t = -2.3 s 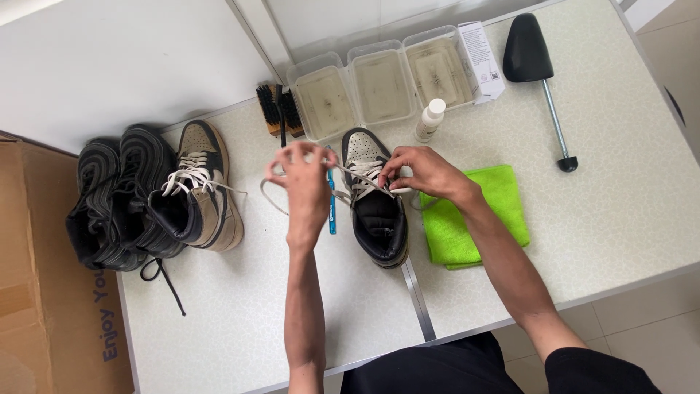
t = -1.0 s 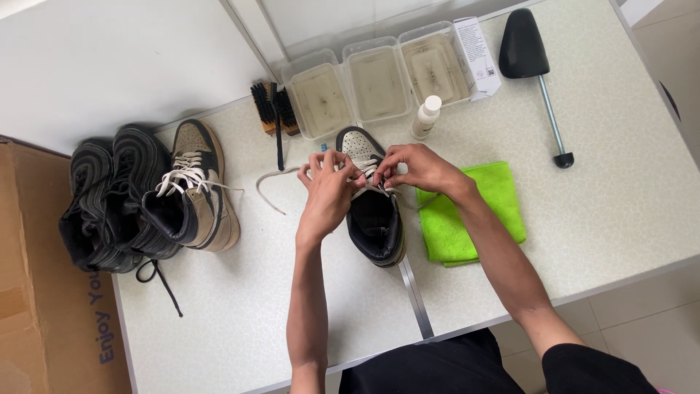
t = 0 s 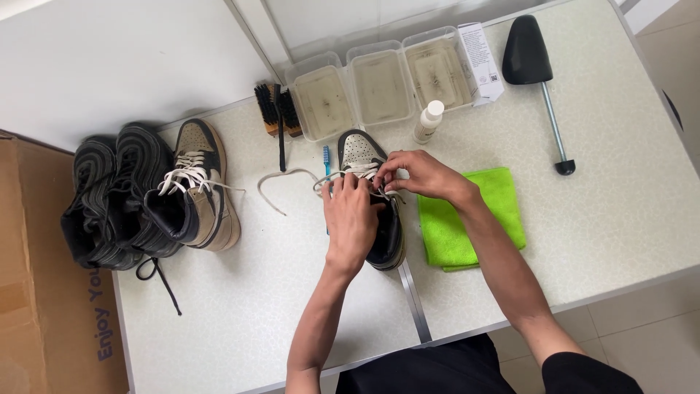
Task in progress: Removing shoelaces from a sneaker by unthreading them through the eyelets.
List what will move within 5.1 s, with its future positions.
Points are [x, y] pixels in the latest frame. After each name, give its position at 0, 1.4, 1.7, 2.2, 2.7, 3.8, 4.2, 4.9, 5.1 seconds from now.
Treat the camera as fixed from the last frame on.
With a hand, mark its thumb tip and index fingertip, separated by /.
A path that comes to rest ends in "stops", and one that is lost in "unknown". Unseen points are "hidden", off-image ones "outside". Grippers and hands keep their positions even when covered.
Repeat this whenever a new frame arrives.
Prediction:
left hand: [383, 210]/[369, 194] [366, 181]/[363, 172] [383, 205]/[373, 194] [380, 195]/[369, 200] [371, 194]/[362, 200] [379, 202]/[374, 205] [378, 200]/[372, 205] stops

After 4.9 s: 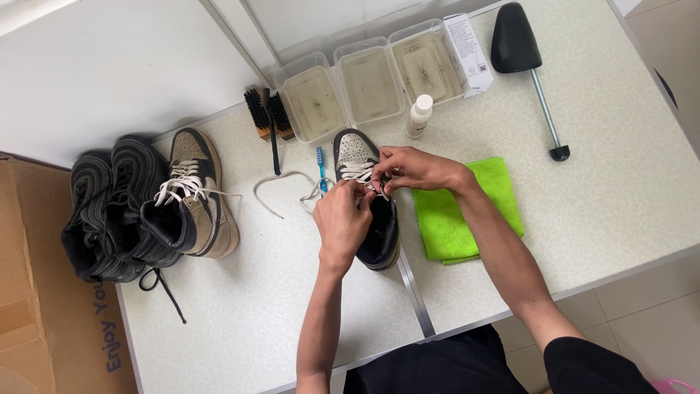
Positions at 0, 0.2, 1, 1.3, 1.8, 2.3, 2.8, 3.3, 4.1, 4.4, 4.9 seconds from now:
off-white shoelace: [354, 177] [355, 177] [345, 182] [339, 180] [357, 182] [350, 179] [344, 180] [361, 181] [346, 189] [346, 188] [360, 181]
left hand: [371, 196]/[368, 199] [369, 196]/[365, 198] [318, 171]/[317, 160] [339, 191]/[336, 183] [346, 198]/[344, 187] [342, 198]/[343, 192] [343, 198]/[343, 185] [346, 198]/[346, 184] [330, 186]/[330, 188] [321, 180]/[318, 176] [349, 199]/[342, 187]
right hand: [379, 196]/[376, 190] [382, 194]/[375, 187] [375, 200]/[368, 193] [350, 204]/[351, 191] [360, 173]/[360, 174] [369, 162]/[366, 154] [351, 200]/[347, 197] [387, 160]/[389, 169] [360, 206]/[355, 190] [358, 205]/[356, 199] [416, 125]/[421, 144]

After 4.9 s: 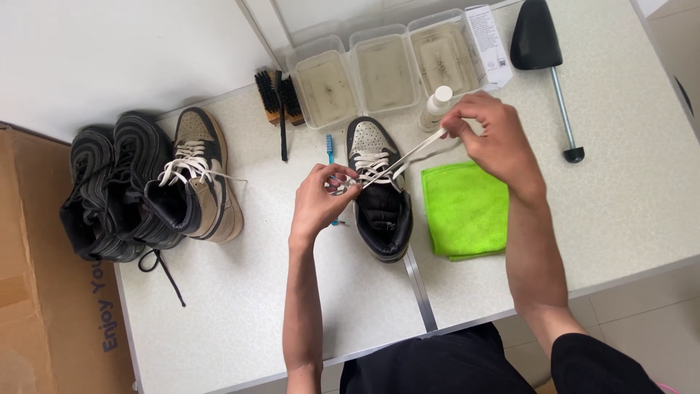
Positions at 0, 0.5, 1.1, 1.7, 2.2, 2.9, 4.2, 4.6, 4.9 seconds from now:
off-white shoelace: [375, 172] [360, 171] [363, 166] [372, 167] [370, 168] [374, 163] [370, 165] [359, 167] [374, 161]
left hand: [362, 190]/[355, 177] [346, 186]/[355, 179] [363, 188]/[354, 177] [362, 188]/[355, 186] [355, 190]/[348, 182] [372, 185]/[373, 179] [374, 183]/[371, 181] [307, 143]/[316, 148] [370, 175]/[376, 162]
right hand: [438, 117]/[441, 136] [367, 187]/[364, 180] [368, 186]/[361, 182] [401, 170]/[380, 175] [430, 168]/[423, 190] [389, 183]/[380, 179] [386, 188]/[385, 179] stops

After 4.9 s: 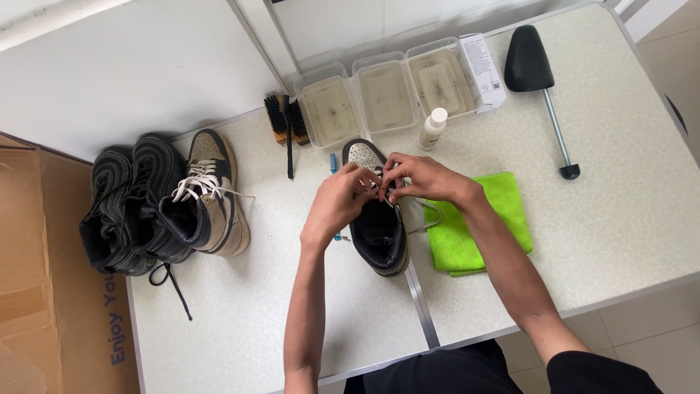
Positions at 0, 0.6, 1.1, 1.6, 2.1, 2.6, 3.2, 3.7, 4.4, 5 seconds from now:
off-white shoelace: [374, 181] [369, 186] [360, 186] [367, 184] [360, 187] [373, 184] [361, 184] [372, 188] [374, 181] [374, 182]
left hand: [371, 194]/[376, 181] [359, 195]/[358, 195] [338, 179]/[325, 155] [362, 185]/[361, 190] [320, 178]/[315, 164] [372, 199]/[375, 195] [335, 179]/[336, 181] [380, 207]/[378, 187] [378, 195]/[377, 195] [377, 202]/[373, 202]
right hand: [386, 207]/[383, 197] [386, 206]/[381, 196] [386, 206]/[380, 196] [385, 207]/[380, 196] [387, 205]/[381, 196] [387, 205]/[381, 196] [396, 212]/[381, 199] [395, 192]/[383, 197] stops

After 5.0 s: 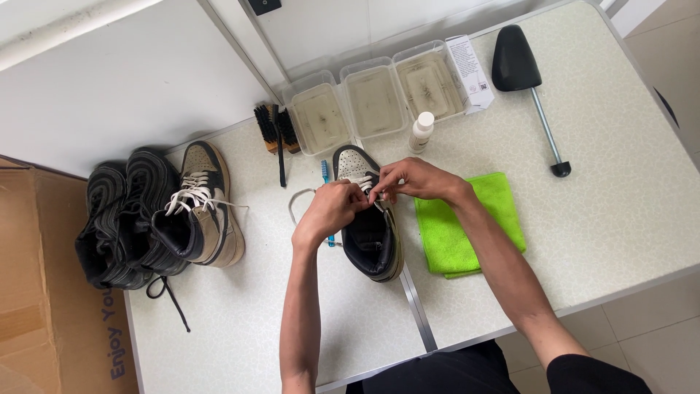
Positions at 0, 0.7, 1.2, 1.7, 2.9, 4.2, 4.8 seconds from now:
off-white shoelace: [363, 186] [363, 187] [361, 187] [359, 187] [358, 188] [345, 191] [358, 191]
left hand: [367, 206]/[364, 206] [374, 212]/[370, 207] [366, 208]/[364, 206] [361, 205]/[360, 202] [362, 206]/[357, 204] [348, 213]/[345, 174] [351, 208]/[352, 208]
right hand: [381, 198]/[369, 200] [380, 195]/[369, 200] [376, 192]/[369, 201] [377, 199]/[367, 200] [377, 197]/[370, 200] [351, 207]/[359, 204] [397, 174]/[390, 165]

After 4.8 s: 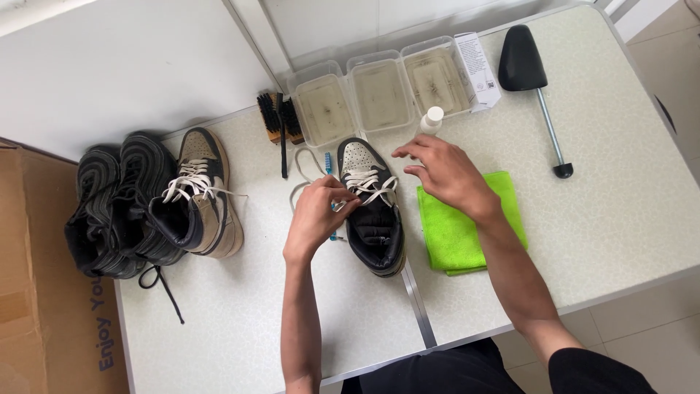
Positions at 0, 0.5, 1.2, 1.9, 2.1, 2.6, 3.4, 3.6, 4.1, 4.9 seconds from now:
off-white shoelace: [365, 185] [355, 185] [368, 184] [368, 184] [367, 185] [351, 182] [364, 184] [353, 185] stops
left hand: [358, 202]/[358, 202] [357, 205]/[360, 202] [355, 204]/[358, 199] [354, 204]/[355, 189] [342, 201]/[348, 185] [362, 205]/[349, 171] [338, 213]/[342, 194] [340, 209]/[344, 198] [345, 192]/[342, 183] [360, 204]/[352, 196]
right hand: [406, 169]/[399, 160] [360, 205]/[360, 194] [383, 175]/[381, 167] [419, 151]/[405, 148] [396, 164]/[389, 155] [354, 201]/[351, 199] [383, 175]/[382, 171] [359, 203]/[353, 200] [365, 201]/[359, 202] [366, 206]/[369, 202]

